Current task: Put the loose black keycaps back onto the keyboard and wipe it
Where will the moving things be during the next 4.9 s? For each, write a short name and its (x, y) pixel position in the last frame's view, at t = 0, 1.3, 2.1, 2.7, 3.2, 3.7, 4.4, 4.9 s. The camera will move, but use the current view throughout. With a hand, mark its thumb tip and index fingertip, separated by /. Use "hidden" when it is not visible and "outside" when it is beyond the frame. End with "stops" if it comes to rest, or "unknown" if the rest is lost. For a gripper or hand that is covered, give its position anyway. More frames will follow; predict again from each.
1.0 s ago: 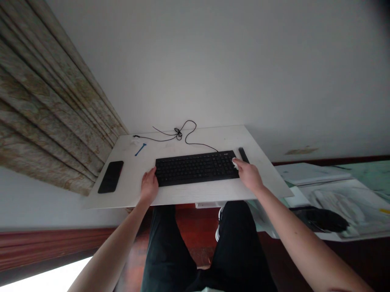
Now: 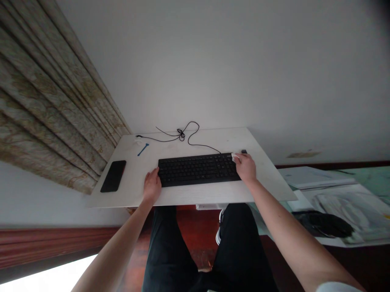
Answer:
small white wipe: (235, 157) (164, 163) (154, 184) (156, 182) (194, 180) (160, 183) (211, 179) (174, 181)
left hand: (157, 177)/(160, 168) (154, 176)/(158, 169) (145, 175)/(149, 170) (154, 176)/(158, 171) stops
right hand: (236, 157)/(233, 154) (164, 165)/(163, 168) (155, 188)/(155, 190) (157, 191)/(155, 191) (196, 186)/(191, 187) (162, 190)/(160, 191) (213, 185)/(207, 184) (177, 189)/(173, 189)

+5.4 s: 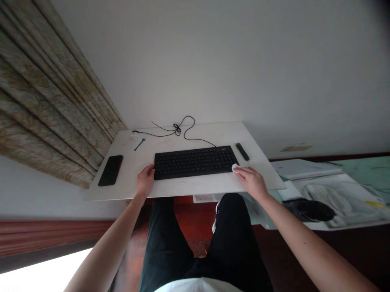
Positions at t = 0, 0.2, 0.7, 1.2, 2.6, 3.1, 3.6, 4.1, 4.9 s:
small white wipe: (235, 167) (209, 171) (158, 176) (210, 169) (219, 162) (210, 163) (222, 160) (221, 157) (223, 163)
left hand: (153, 170)/(156, 165) (153, 170)/(155, 165) (153, 170)/(155, 166) (153, 170)/(155, 166) (153, 170)/(155, 165) (153, 170)/(155, 165) (153, 169)/(155, 165) (153, 169)/(156, 165) (209, 172)/(206, 161)
right hand: (237, 174)/(231, 172) (210, 177)/(204, 175) (160, 182)/(158, 184) (213, 175)/(208, 174) (219, 163)/(216, 165) (210, 164)/(207, 166) (225, 160)/(221, 160) (226, 161)/(217, 160) (225, 163)/(219, 164)

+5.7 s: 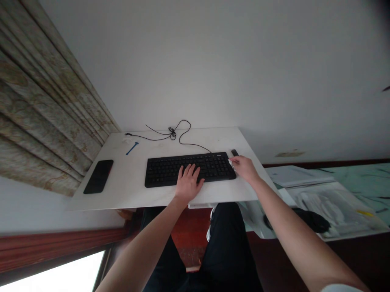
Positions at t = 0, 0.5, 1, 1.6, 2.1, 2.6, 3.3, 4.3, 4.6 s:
small white wipe: (231, 161) (235, 173) (207, 155) (213, 155) (171, 156) (144, 166) (141, 180) (147, 164) (148, 179)
left hand: (203, 180)/(200, 169) (203, 180)/(200, 168) (203, 180)/(200, 168) (161, 182)/(159, 172) (152, 188)/(147, 172) (149, 188)/(146, 175) (134, 183)/(141, 173) (142, 181)/(146, 174) (141, 181)/(146, 174)
right hand: (234, 162)/(228, 162) (236, 172)/(233, 171) (209, 154)/(206, 156) (214, 156)/(210, 155) (170, 157)/(168, 157) (145, 169)/(144, 172) (144, 185)/(143, 186) (150, 164)/(148, 165) (148, 185)/(149, 187)

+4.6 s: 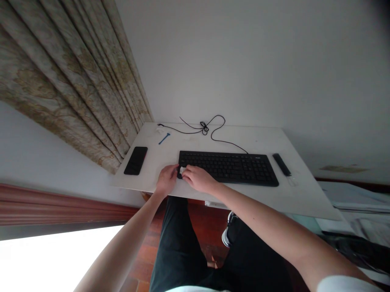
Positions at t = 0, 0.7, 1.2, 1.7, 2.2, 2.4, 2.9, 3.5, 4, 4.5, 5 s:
small white wipe: (182, 170) (190, 169) (186, 170) (223, 173) (272, 177) (277, 176) (272, 171) (235, 168) (200, 168) (192, 167) (179, 167)
right hand: (183, 176)/(183, 178) (192, 177)/(187, 174) (187, 178)/(183, 176) (228, 183)/(217, 177) (275, 186)/(264, 179) (280, 184)/(270, 178) (273, 176)/(265, 174) (235, 174)/(235, 177) (202, 174)/(202, 176) (196, 172)/(189, 169) (182, 170)/(179, 171)

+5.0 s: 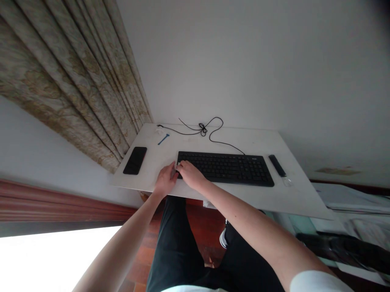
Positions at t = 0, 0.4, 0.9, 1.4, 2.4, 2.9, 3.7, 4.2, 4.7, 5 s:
small white wipe: (177, 167) (184, 165) (193, 165) (183, 160) (229, 167) (195, 162) (195, 164) (217, 166) (240, 167) (257, 168)
right hand: (181, 170)/(177, 171) (189, 167)/(184, 169) (196, 164)/(193, 168) (184, 164)/(181, 167) (228, 167)/(226, 171) (194, 164)/(191, 167) (197, 167)/(196, 172) (221, 169)/(217, 173) (247, 173)/(237, 173) (263, 174)/(254, 175)

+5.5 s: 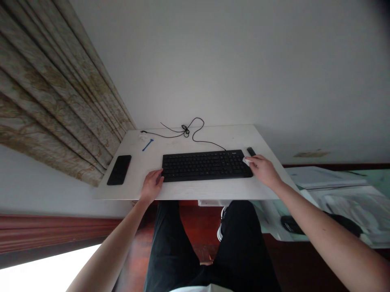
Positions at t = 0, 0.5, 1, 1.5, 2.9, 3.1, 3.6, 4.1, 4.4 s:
small white wipe: (246, 161) (231, 157) (200, 161) (160, 166) (203, 158) (222, 156) (237, 155) (218, 154) (185, 158)
left hand: (162, 177)/(164, 170) (162, 177)/(164, 170) (161, 177)/(163, 170) (161, 178)/(163, 171) (161, 178)/(163, 170) (162, 177)/(163, 170) (162, 168)/(164, 165) (163, 165)/(164, 160) (162, 166)/(164, 160)
right hand: (250, 163)/(242, 161) (233, 159)/(229, 159) (202, 163)/(197, 164) (162, 167)/(158, 169) (207, 159)/(205, 165) (226, 158)/(224, 163) (238, 155)/(237, 157) (217, 152)/(217, 152) (185, 156)/(182, 154)

